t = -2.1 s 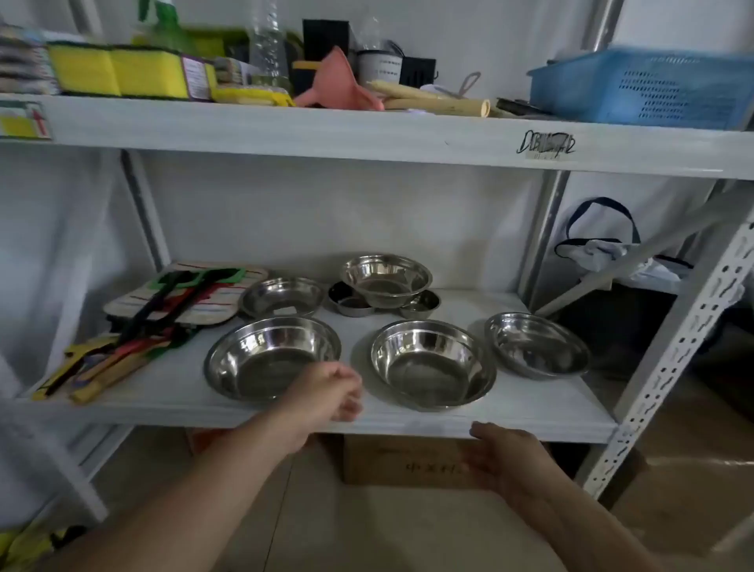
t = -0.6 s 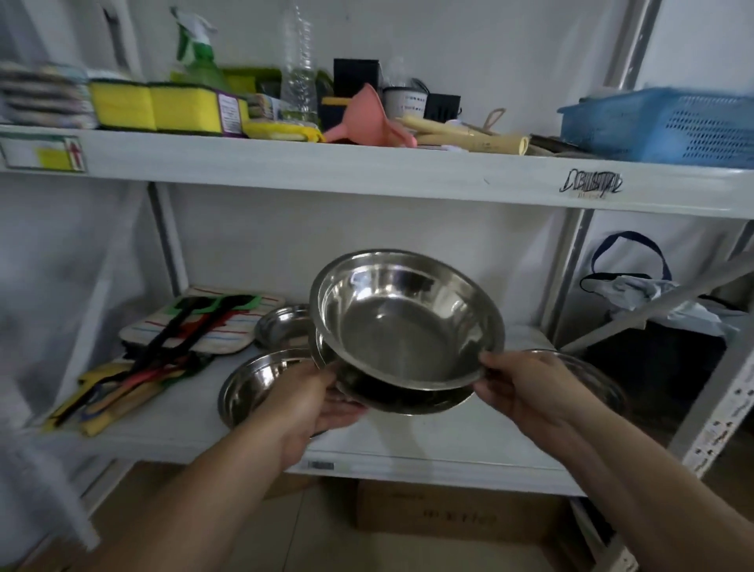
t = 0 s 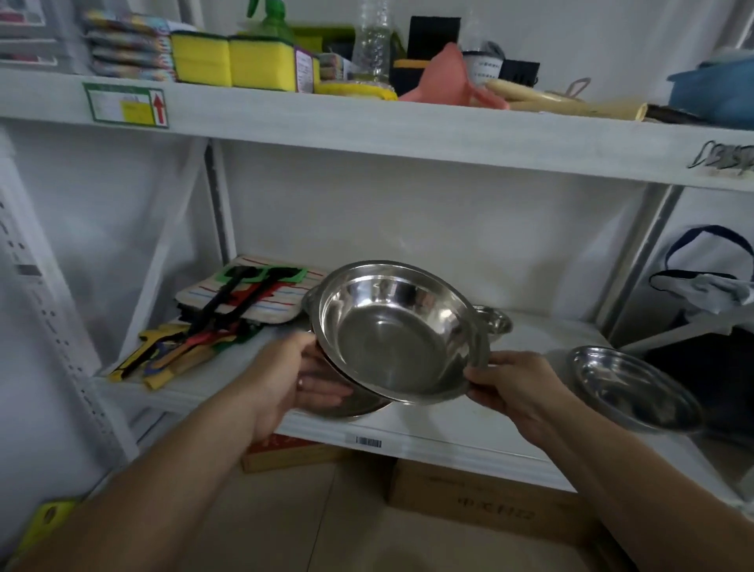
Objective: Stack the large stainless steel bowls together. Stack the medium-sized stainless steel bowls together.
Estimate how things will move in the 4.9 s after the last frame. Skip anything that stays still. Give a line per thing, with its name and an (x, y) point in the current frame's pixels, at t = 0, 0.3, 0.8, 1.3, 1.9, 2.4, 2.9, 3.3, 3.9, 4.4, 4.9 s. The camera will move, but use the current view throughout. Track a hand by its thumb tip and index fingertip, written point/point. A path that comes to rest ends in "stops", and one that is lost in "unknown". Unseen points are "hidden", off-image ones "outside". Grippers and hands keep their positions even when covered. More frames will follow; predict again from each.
large stainless steel bowl: (398, 333) (346, 330) (337, 370) (345, 362) stops
medium steel bowl with white sticker: (342, 304) (342, 304) (342, 304) (342, 304) (347, 302) (396, 248) (512, 317) (516, 331) (499, 381) (459, 413) hidden
medium stainless steel bowl: (634, 388) (634, 388) (634, 388) (634, 388) (634, 388) (634, 388) (627, 390) (625, 388) (510, 341) (470, 373) (478, 392)
left hand: (318, 338)/(342, 357) (282, 335)/(290, 351) (279, 377)/(269, 398) (284, 329)/(273, 348) (320, 307)/(318, 317) (371, 259)/(382, 273) (483, 326)/(487, 334) (490, 341)/(491, 346) (461, 352)/(474, 363) (425, 383)/(439, 393) (434, 402)/(439, 411)
right hand: (466, 377)/(464, 367) (405, 355)/(409, 349) (394, 391)/(400, 393) (407, 367)/(417, 382) (431, 345)/(428, 341) (522, 366)/(521, 365) (644, 425)/(644, 420) (666, 413)/(667, 413) (577, 369)/(569, 365) (536, 399)/(528, 399) (542, 425)/(532, 428)

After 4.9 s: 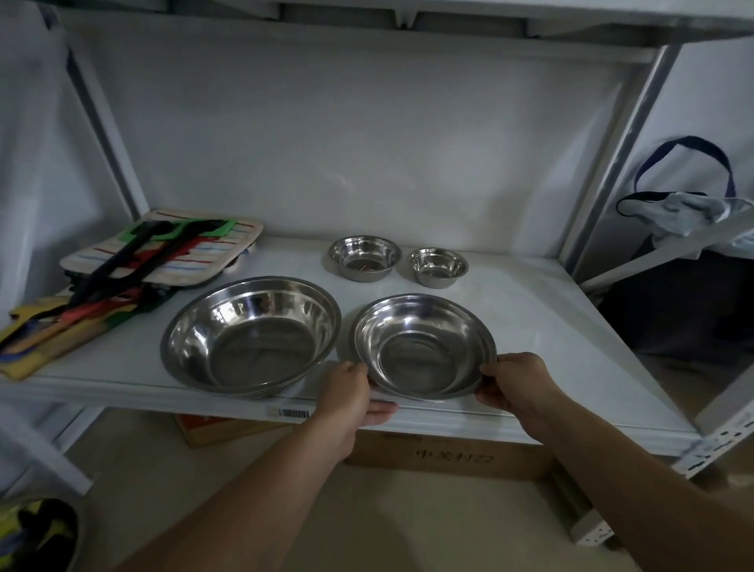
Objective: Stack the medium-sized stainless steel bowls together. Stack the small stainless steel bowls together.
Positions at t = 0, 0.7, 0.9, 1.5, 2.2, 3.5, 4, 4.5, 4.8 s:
large stainless steel bowl: (251, 335) (196, 327) (191, 324) (199, 317) stops
medium stainless steel bowl: (422, 346) (387, 339) (376, 337) stops
small steel bowl with red sticker: (364, 257) (364, 257) (364, 257) (364, 257) (367, 252) (504, 352) (506, 348) stops
smallest stainless steel bowl: (437, 267) (437, 267) (437, 267) (437, 267) (444, 261) (616, 366) (616, 365) (623, 363) (623, 363)
left hand: (362, 364)/(373, 372) (217, 362)/(243, 356) (205, 358)/(232, 358) (338, 257)/(339, 262) (342, 257)/(345, 261) (478, 378)/(481, 377) (483, 364)/(497, 385) (417, 444)/(425, 447) (328, 378)/(319, 393)
right hand: (488, 377)/(478, 381) (432, 378)/(428, 374) (418, 376)/(415, 371) (466, 300)/(468, 306) (454, 279)/(453, 278) (648, 400)/(647, 397) (653, 386)/(649, 401) (552, 438)/(548, 441) (485, 394)/(484, 401)

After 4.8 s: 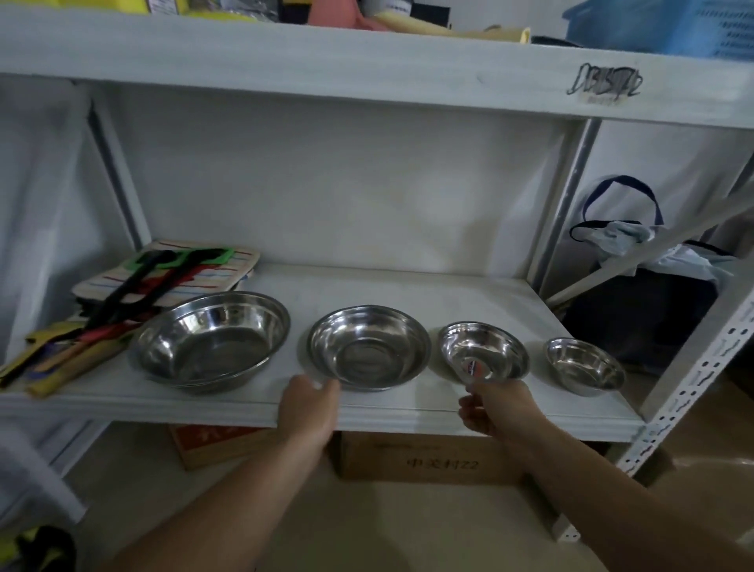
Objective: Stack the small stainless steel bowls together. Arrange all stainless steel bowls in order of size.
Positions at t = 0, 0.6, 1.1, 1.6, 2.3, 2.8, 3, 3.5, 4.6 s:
large stainless steel bowl: (212, 341) (212, 341) (212, 341) (212, 341) (250, 347) (353, 346) (354, 346) (362, 342) (362, 342)
medium stainless steel bowl: (369, 347) (367, 322) (215, 298) (204, 332) (242, 333) (353, 337) (354, 337) (361, 332) (361, 332)
small steel bowl with red sticker: (483, 354) (483, 354) (483, 354) (483, 354) (483, 354) (483, 354) (483, 354) (483, 354) (472, 271)
smallest stainless steel bowl: (584, 366) (584, 366) (584, 366) (584, 366) (584, 366) (584, 366) (584, 366) (584, 366) (568, 288)
left hand: (334, 379)/(325, 395) (313, 334)/(320, 334) (149, 310)/(150, 317) (145, 344)/(134, 349) (182, 345)/(185, 343) (296, 343)/(297, 338) (295, 342)/(294, 338) (466, 378)/(463, 379) (443, 294)/(444, 288)
right hand: (466, 389)/(465, 395) (422, 352)/(415, 353) (277, 315)/(276, 316) (264, 335)/(272, 330) (319, 336)/(315, 330) (425, 347)/(420, 349) (423, 342)/(421, 348) (523, 339)/(530, 330) (589, 309)/(586, 311)

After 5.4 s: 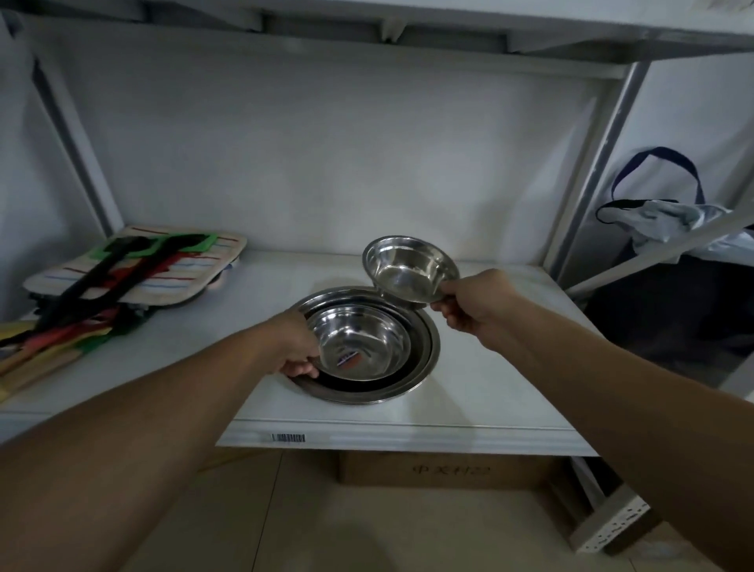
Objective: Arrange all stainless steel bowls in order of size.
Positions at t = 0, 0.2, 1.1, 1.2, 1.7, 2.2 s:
smallest stainless steel bowl: (409, 270) (379, 304) (364, 345) stops
left hand: (312, 353)/(309, 357) (306, 348)/(311, 356) (327, 338)/(300, 334) (326, 342)/(299, 331) (326, 347)/(293, 329) (328, 338)/(300, 336)
right hand: (438, 296)/(435, 299) (416, 321)/(410, 320) (398, 337)/(421, 342) (396, 340)/(419, 341) (391, 344)/(414, 332) (391, 333)/(416, 337)

